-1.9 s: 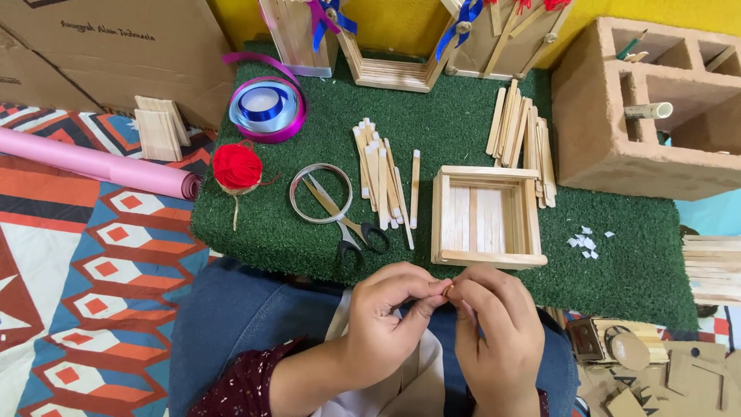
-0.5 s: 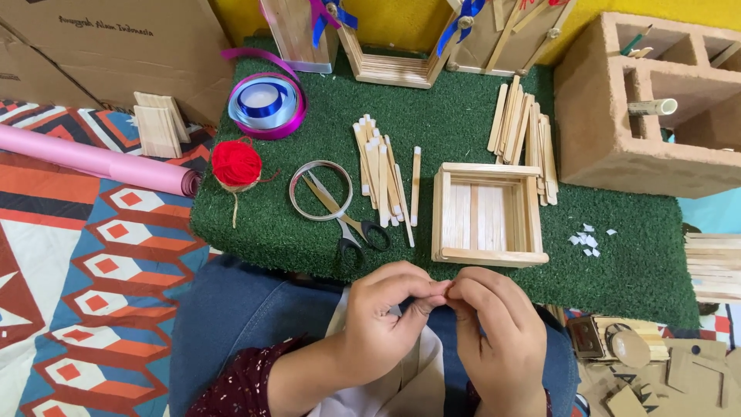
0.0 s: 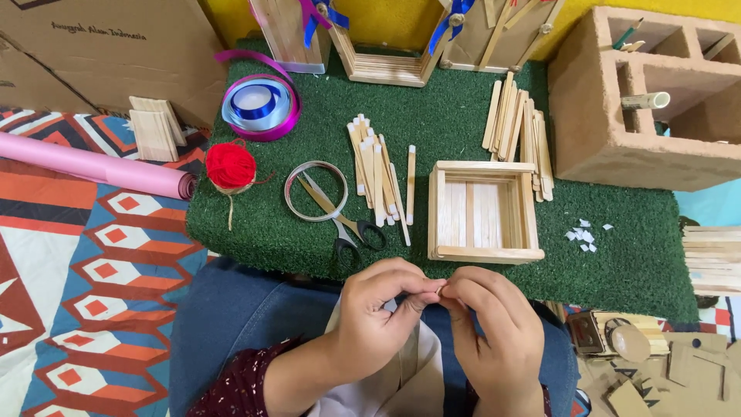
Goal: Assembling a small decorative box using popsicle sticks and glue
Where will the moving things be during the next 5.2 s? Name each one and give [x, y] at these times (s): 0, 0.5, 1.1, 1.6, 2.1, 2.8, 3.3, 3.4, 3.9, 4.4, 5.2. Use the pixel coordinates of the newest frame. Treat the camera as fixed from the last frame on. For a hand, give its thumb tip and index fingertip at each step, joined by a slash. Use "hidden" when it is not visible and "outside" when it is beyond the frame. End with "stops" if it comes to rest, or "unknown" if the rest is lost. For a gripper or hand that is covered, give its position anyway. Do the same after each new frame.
popsicle stick with taped ends: hidden [442, 293] [441, 295] [443, 300] [445, 304] [444, 309] stops
left hand: [436, 297]/[439, 290] [435, 299]/[441, 291] [437, 302]/[440, 294] [437, 306]/[439, 295] [439, 310]/[444, 302] [443, 315]/[442, 309] [438, 314]/[441, 311] [439, 315]/[442, 312] [441, 319]/[442, 315] [433, 321]/[441, 320] [438, 315]/[446, 315]
right hand: [442, 299]/[448, 290] [445, 302]/[453, 297] [440, 311]/[448, 295] [446, 309]/[447, 296] [453, 310]/[460, 298] [447, 325]/[457, 309] [451, 321]/[459, 309] [451, 321]/[462, 309] [447, 331]/[457, 315] stops

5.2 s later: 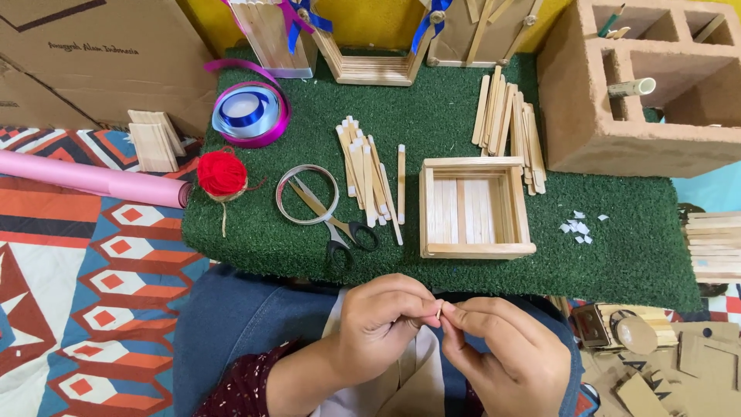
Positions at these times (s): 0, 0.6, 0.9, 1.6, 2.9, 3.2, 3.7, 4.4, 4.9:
popsicle stick with taped ends: [439, 312] [436, 305] [436, 306] [438, 314] [439, 312] [435, 313] [443, 303] [452, 299] [450, 305]

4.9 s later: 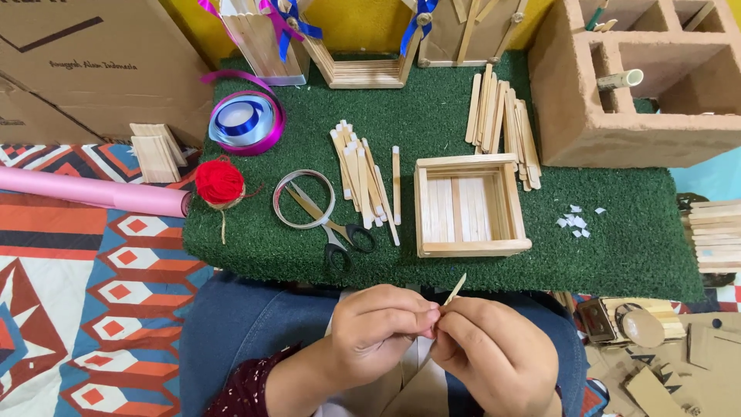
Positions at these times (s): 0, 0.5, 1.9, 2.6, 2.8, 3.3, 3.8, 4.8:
popsicle stick with taped ends: [446, 303] [443, 301] [440, 294] [439, 294] [439, 292] [441, 293] [426, 274] [411, 272]
small white tape backing scrap: hidden hidden hidden hidden hidden [506, 278] [586, 230] hidden
left hand: [427, 324]/[433, 320] [433, 328]/[429, 315] [423, 319]/[426, 314] [426, 324]/[428, 316] [431, 325]/[431, 315] [416, 311]/[412, 298] [385, 273]/[384, 262] [370, 263]/[377, 251]
right hand: [438, 324]/[441, 314] [444, 329]/[444, 314] [445, 331]/[441, 313] [442, 339]/[442, 318] [440, 334]/[442, 316] [512, 285]/[512, 278] [587, 237]/[598, 240] [455, 299]/[452, 278]

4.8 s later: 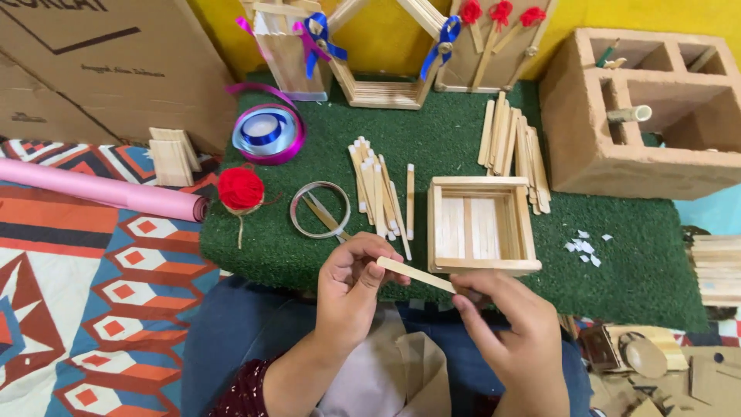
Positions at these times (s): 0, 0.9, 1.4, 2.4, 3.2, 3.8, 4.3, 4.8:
popsicle stick with taped ends: [418, 276] [388, 265] [399, 264] [381, 276] [381, 282] [386, 261] [466, 258] [464, 266]
left hand: [379, 265]/[386, 254] [421, 291]/[413, 273] [419, 283]/[414, 278] [416, 279]/[410, 276] [417, 282]/[414, 278] [412, 279]/[406, 269] [415, 276]/[428, 258] [415, 268]/[430, 255]
right hand: [459, 303]/[457, 283] [434, 294]/[436, 278] [431, 294]/[433, 278] [427, 288]/[429, 272] [425, 278]/[433, 270] [537, 264]/[531, 260] [597, 255]/[599, 244] [592, 256]/[601, 241]

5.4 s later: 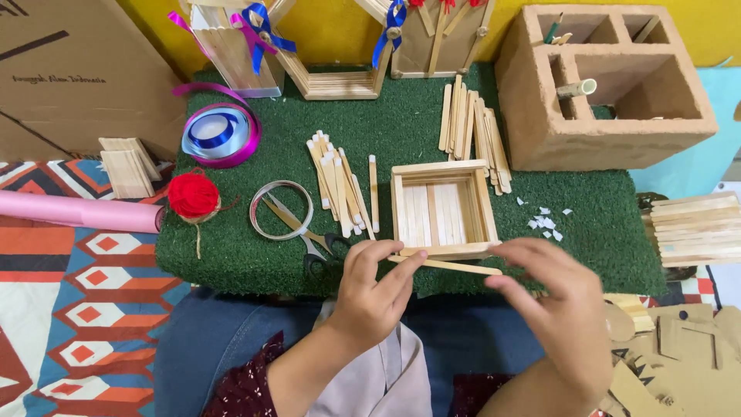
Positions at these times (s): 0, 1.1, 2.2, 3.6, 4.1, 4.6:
popsicle stick with taped ends: [446, 265] [444, 250] [439, 252] [440, 235] [440, 234] [437, 242]
left hand: [409, 269]/[423, 249] [405, 260]/[408, 248] [397, 252]/[401, 241] [391, 238]/[395, 226] [391, 236]/[396, 228] [393, 243]/[397, 233]
right hand: [487, 278]/[494, 248] [485, 256]/[484, 240] [491, 266]/[484, 256] [490, 245]/[489, 236] [489, 245]/[489, 236] [485, 252]/[484, 243]

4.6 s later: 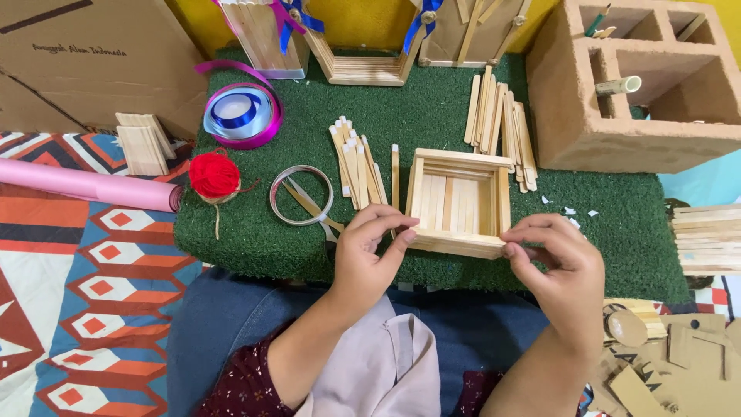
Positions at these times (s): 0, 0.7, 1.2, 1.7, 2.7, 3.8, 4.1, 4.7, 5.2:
left hand: [413, 235]/[418, 224] [406, 241]/[411, 230] [408, 246]/[416, 229] [415, 246]/[419, 229] [411, 270]/[418, 226] [420, 276]/[433, 224] [369, 202]/[349, 191] [358, 198]/[352, 203] [363, 197]/[353, 195]
right hand: [506, 249]/[507, 240] [511, 258]/[502, 240] [512, 255]/[509, 245] [507, 248]/[506, 239] [509, 265]/[540, 182] [507, 235]/[504, 184] [588, 234]/[562, 182] [599, 227]/[560, 203] [579, 225]/[550, 204]

